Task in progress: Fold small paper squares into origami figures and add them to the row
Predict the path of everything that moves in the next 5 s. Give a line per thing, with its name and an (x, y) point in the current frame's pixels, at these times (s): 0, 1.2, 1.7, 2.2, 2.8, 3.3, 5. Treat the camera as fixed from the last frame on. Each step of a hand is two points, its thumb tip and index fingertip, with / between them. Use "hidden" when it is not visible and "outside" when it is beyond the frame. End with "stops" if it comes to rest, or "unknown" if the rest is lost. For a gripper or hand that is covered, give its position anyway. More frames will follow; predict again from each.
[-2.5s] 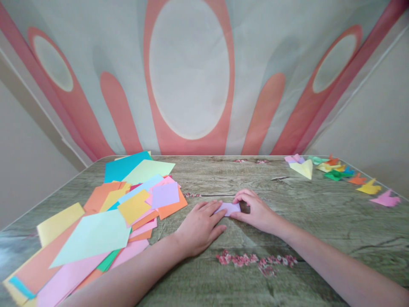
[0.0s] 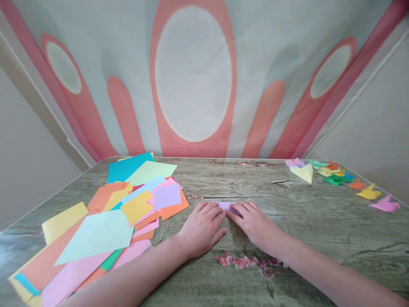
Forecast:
small lilac folded paper: (226, 206) (231, 200) (231, 198) (232, 198) (231, 199) (231, 199) (241, 196)
left hand: (227, 230)/(227, 216) (239, 230)/(232, 209) (237, 221)/(233, 205) (237, 221)/(236, 205) (231, 215)/(224, 207) (224, 211)/(221, 209) (233, 304)/(237, 295)
right hand: (236, 220)/(226, 213) (243, 217)/(233, 207) (245, 211)/(236, 206) (246, 207)/(239, 206) (245, 210)/(237, 206) (250, 207)/(240, 207) (245, 209)/(237, 203)

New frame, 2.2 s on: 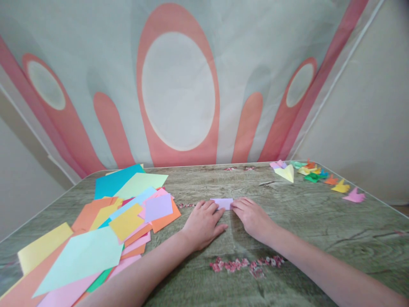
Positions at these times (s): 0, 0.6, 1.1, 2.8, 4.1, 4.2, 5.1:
left hand: (228, 226)/(227, 210) (221, 221)/(215, 213) (215, 217)/(213, 216) outside/(230, 299) (215, 221)/(221, 222) (215, 220)/(219, 221) (212, 208)/(214, 200)

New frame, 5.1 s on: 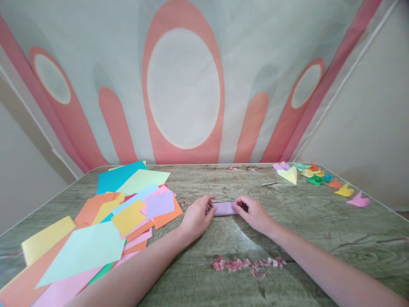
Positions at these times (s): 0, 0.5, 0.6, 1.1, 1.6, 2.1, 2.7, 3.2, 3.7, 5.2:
left hand: (214, 207)/(217, 199) (237, 248)/(233, 216) (236, 248)/(232, 216) unknown
right hand: (235, 206)/(235, 208) (235, 206)/(234, 204) (236, 206)/(233, 199) (234, 206)/(230, 202) (234, 206)/(233, 204) (235, 204)/(236, 206) (234, 206)/(232, 204) (234, 205)/(234, 205) (233, 212)/(227, 207) (233, 214)/(224, 210)

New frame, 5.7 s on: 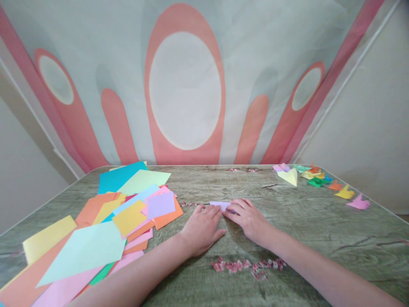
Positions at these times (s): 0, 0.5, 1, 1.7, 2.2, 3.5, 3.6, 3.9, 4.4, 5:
left hand: (227, 230)/(225, 212) (229, 234)/(224, 212) (229, 232)/(227, 215) (215, 220)/(211, 219) (213, 216)/(213, 217) (217, 208)/(217, 200) (217, 208)/(218, 201) (216, 207)/(217, 201) (217, 205)/(218, 201) (217, 210)/(219, 202)
right hand: (232, 219)/(222, 214) (237, 217)/(235, 215) (235, 218)/(228, 216) (240, 213)/(231, 217) (226, 213)/(221, 197) (230, 201)/(227, 197) (230, 200)/(227, 198) (230, 201)/(226, 192) (227, 209)/(221, 198) (226, 209)/(224, 203)

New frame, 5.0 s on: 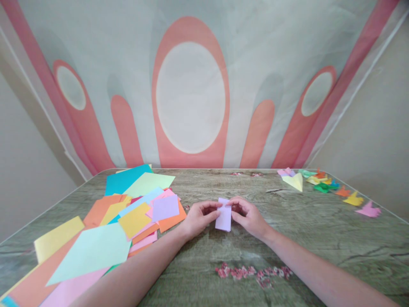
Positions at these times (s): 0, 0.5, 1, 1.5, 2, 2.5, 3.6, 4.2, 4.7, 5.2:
left hand: (222, 214)/(223, 206) (223, 215)/(224, 208) (224, 217)/(224, 212) (222, 213)/(222, 213) (220, 208)/(219, 211) (221, 208)/(218, 209) (219, 207)/(217, 204) (217, 205)/(215, 204) (217, 207)/(215, 206) (220, 211)/(219, 209)
right hand: (230, 213)/(228, 207) (232, 210)/(230, 209) (231, 213)/(227, 211) (230, 214)/(226, 210) (231, 212)/(231, 216) (228, 215)/(230, 208) (227, 216)/(227, 212) (228, 213)/(228, 214) stops

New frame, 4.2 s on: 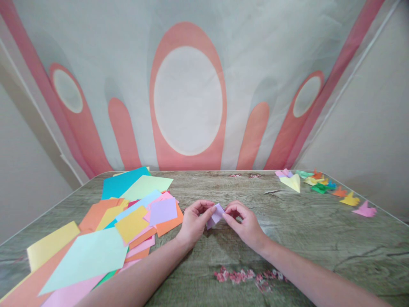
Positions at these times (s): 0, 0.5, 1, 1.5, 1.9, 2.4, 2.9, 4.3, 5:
small lilac folded paper: (216, 215) (216, 216) (218, 218) (219, 219) (220, 214) (223, 205) (222, 211) (221, 215) (222, 217)
left hand: (215, 208)/(213, 206) (215, 210)/(214, 209) (218, 213)/(218, 212) (219, 213)/(218, 212) (217, 210)/(215, 202) (218, 212)/(220, 203) (221, 216)/(221, 207) (218, 215)/(219, 215) (220, 216)/(219, 216)
right hand: (226, 216)/(227, 217) (225, 214)/(226, 217) (224, 217)/(224, 218) (223, 217)/(226, 223) (227, 211)/(227, 218) (230, 206)/(227, 209) (226, 213)/(225, 216) (225, 216)/(218, 212) (225, 219)/(219, 221)

